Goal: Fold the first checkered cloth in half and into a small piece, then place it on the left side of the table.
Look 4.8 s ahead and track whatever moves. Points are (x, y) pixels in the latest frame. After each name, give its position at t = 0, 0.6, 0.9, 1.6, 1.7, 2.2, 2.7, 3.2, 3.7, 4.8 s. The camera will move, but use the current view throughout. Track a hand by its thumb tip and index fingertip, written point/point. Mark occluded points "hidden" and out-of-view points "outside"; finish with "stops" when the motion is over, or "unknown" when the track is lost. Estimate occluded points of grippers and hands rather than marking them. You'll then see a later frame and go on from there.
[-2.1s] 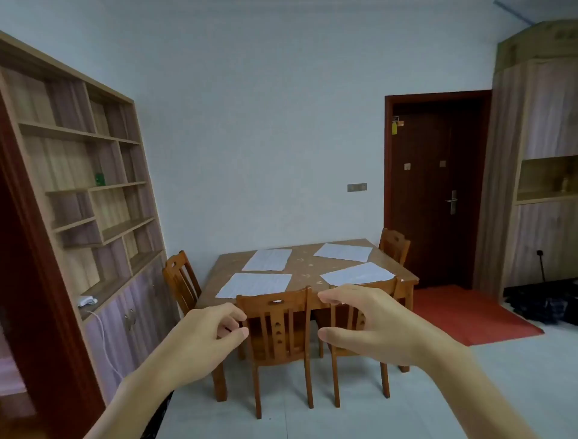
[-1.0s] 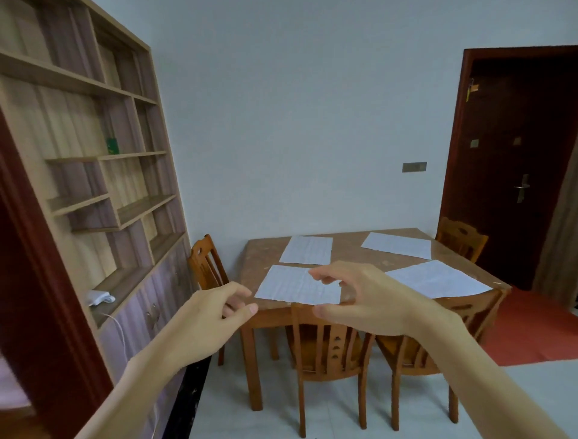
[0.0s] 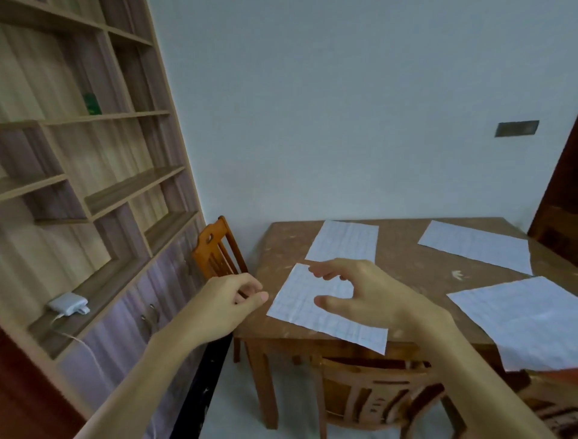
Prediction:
white checkered cloth: (316, 310) (316, 310) (316, 310) (316, 310) (316, 310) (316, 310) (329, 296) (319, 276) (308, 290) (307, 297)
left hand: (269, 292)/(267, 284) (264, 239)/(264, 239) (271, 250)/(271, 251) (322, 266)/(322, 269) (328, 271)/(329, 274) (333, 294)/(338, 295) (330, 305)/(335, 306) (330, 274)/(326, 281) (284, 285)/(282, 286) (278, 294)/(274, 294)
right hand: (315, 295)/(309, 267) (292, 238)/(294, 224) (297, 239)/(301, 229) (347, 264)/(352, 260) (352, 270)/(358, 267) (370, 321)/(388, 324) (372, 329)/(374, 334) (319, 288)/(320, 285) (276, 290)/(282, 287) (289, 304)/(298, 293)

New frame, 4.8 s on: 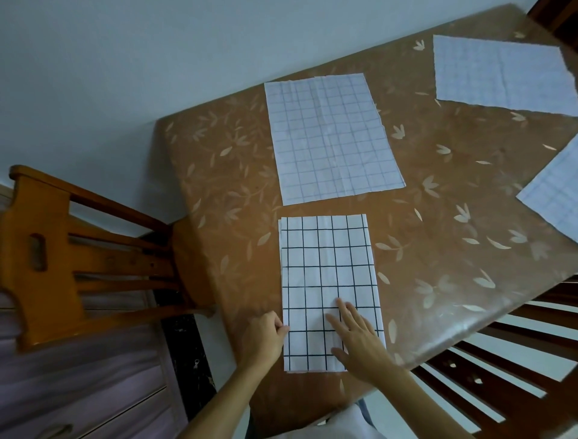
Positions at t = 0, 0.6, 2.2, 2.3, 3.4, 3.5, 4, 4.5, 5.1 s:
white checkered cloth: (329, 288) (328, 290) (325, 289) (324, 289) (355, 226) (340, 220) (311, 198) (306, 206) (296, 211)
left hand: (288, 323)/(282, 328) (290, 332)/(286, 336) (318, 340)/(324, 325) (315, 340)/(324, 323) (328, 248)/(333, 245) (311, 236)/(326, 231) (256, 209)/(246, 187) (232, 200)/(240, 188) (231, 214)/(225, 189)
right hand: (328, 343)/(325, 306) (333, 340)/(327, 309) (394, 337)/(374, 303) (389, 344)/(370, 327) (423, 216)/(423, 193) (412, 218)/(410, 186) (382, 188)/(423, 110) (400, 173)/(386, 169) (378, 191)/(377, 181)

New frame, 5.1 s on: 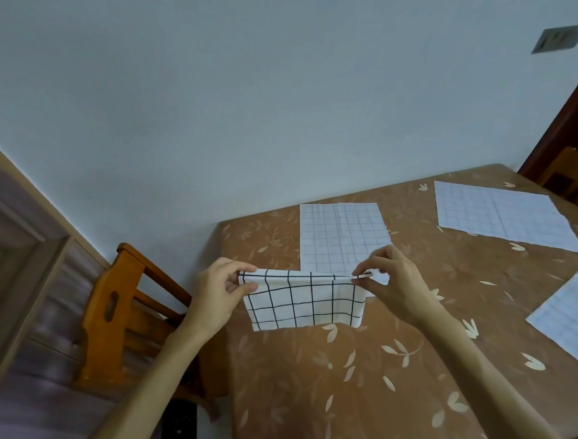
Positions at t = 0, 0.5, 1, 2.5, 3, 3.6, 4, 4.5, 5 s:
white checkered cloth: (305, 297) (327, 296) (322, 299) (320, 306) (319, 305) (315, 282) (291, 306) (279, 367) (262, 374)
left hand: (256, 286)/(256, 269) (322, 283)/(314, 253) (299, 259)/(298, 247) (262, 276)/(276, 277) (289, 302)/(292, 273) (295, 298)/(295, 276) (277, 290)/(282, 284) (264, 343)/(258, 366) (251, 360)/(248, 372)
right hand: (357, 283)/(355, 276) (323, 268)/(320, 249) (358, 265)/(364, 270) (371, 271)/(360, 276) (350, 282)/(346, 262) (327, 283)/(322, 271) (301, 283)/(297, 288) (298, 344)/(300, 357) (286, 397)/(279, 397)

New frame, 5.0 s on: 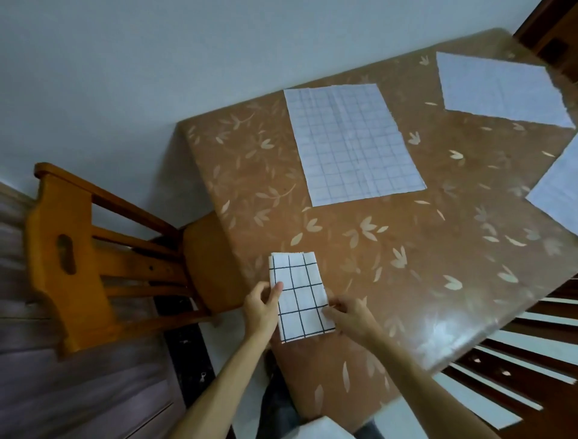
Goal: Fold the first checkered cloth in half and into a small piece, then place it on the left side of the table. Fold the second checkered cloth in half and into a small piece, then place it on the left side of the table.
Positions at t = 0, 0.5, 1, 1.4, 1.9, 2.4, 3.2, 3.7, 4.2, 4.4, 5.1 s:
white checkered cloth: (300, 295) (267, 242) (263, 228) stops
white checkered cloth: (351, 144) (351, 144) (351, 144) (351, 144) (351, 144) (360, 140) (424, 183) (520, 184) (437, 123) (407, 116) (356, 131)
left hand: (282, 283)/(281, 295) (259, 269)/(248, 253) (258, 247)/(253, 238) (303, 214)/(301, 209) (327, 189)/(318, 183) (342, 187)/(330, 191) (435, 157)/(443, 100) outside outside outside outside
right hand: (328, 310)/(322, 312) (294, 248)/(296, 238) (295, 246)/(292, 241) (349, 217)/(348, 213) (405, 188)/(410, 180) (412, 177)/(420, 177) (474, 151)/(480, 155) outside outside outside outside

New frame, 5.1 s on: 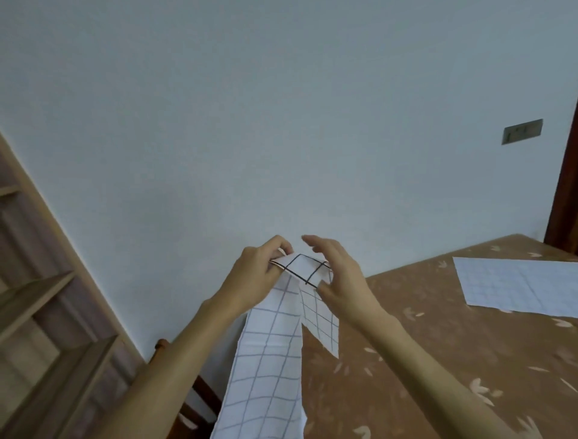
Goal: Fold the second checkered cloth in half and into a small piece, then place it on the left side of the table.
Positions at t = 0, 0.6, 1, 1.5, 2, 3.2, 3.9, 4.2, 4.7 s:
white checkered cloth: (280, 330) (282, 322) (264, 319) (277, 319) (254, 324) (289, 304) (291, 312) (292, 320) (315, 294)
left hand: (285, 260)/(290, 257) (264, 288)/(255, 289) (243, 264)/(264, 260) (241, 270)/(266, 277) (203, 257)/(221, 271) (258, 277)/(255, 267) (267, 280)/(262, 270) (268, 286)/(268, 275) (281, 272)/(275, 272)
right hand: (309, 277)/(302, 242) (322, 250)/(325, 248) (280, 338)/(277, 325) (296, 275)/(284, 235) (258, 278)/(270, 271) (316, 277)/(322, 271) (321, 272)/(320, 256) (338, 258)/(315, 261) (325, 244)/(350, 214)

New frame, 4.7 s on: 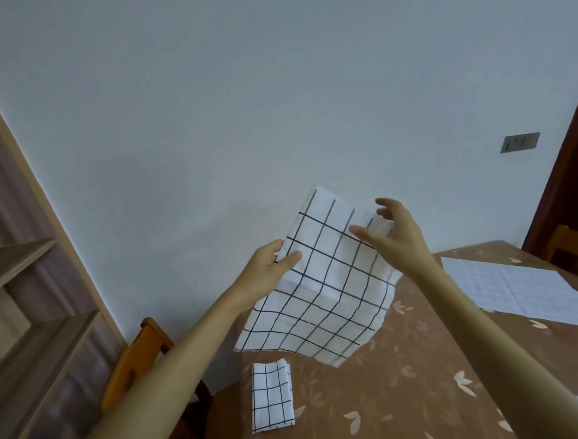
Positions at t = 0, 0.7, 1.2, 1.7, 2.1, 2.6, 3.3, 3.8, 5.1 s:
white checkered cloth: (323, 281) (320, 312) (318, 310) (313, 304) (338, 308) (329, 286) (332, 286) (335, 285) (337, 272)
left hand: (302, 254)/(296, 253) (274, 263)/(273, 263) (269, 260)/(265, 245) (266, 273)/(264, 260) (321, 299)/(309, 276) (307, 258)/(309, 255) (303, 278)/(307, 271) (314, 278)/(316, 266) (296, 268)/(299, 259)
right hand: (350, 228)/(375, 201) (364, 277)/(365, 261) (361, 266)/(361, 262) (358, 278)/(362, 273) (339, 262)/(350, 268) (369, 279)/(378, 255) (349, 270)/(345, 271) (348, 265)/(344, 263) (372, 267)/(361, 266)

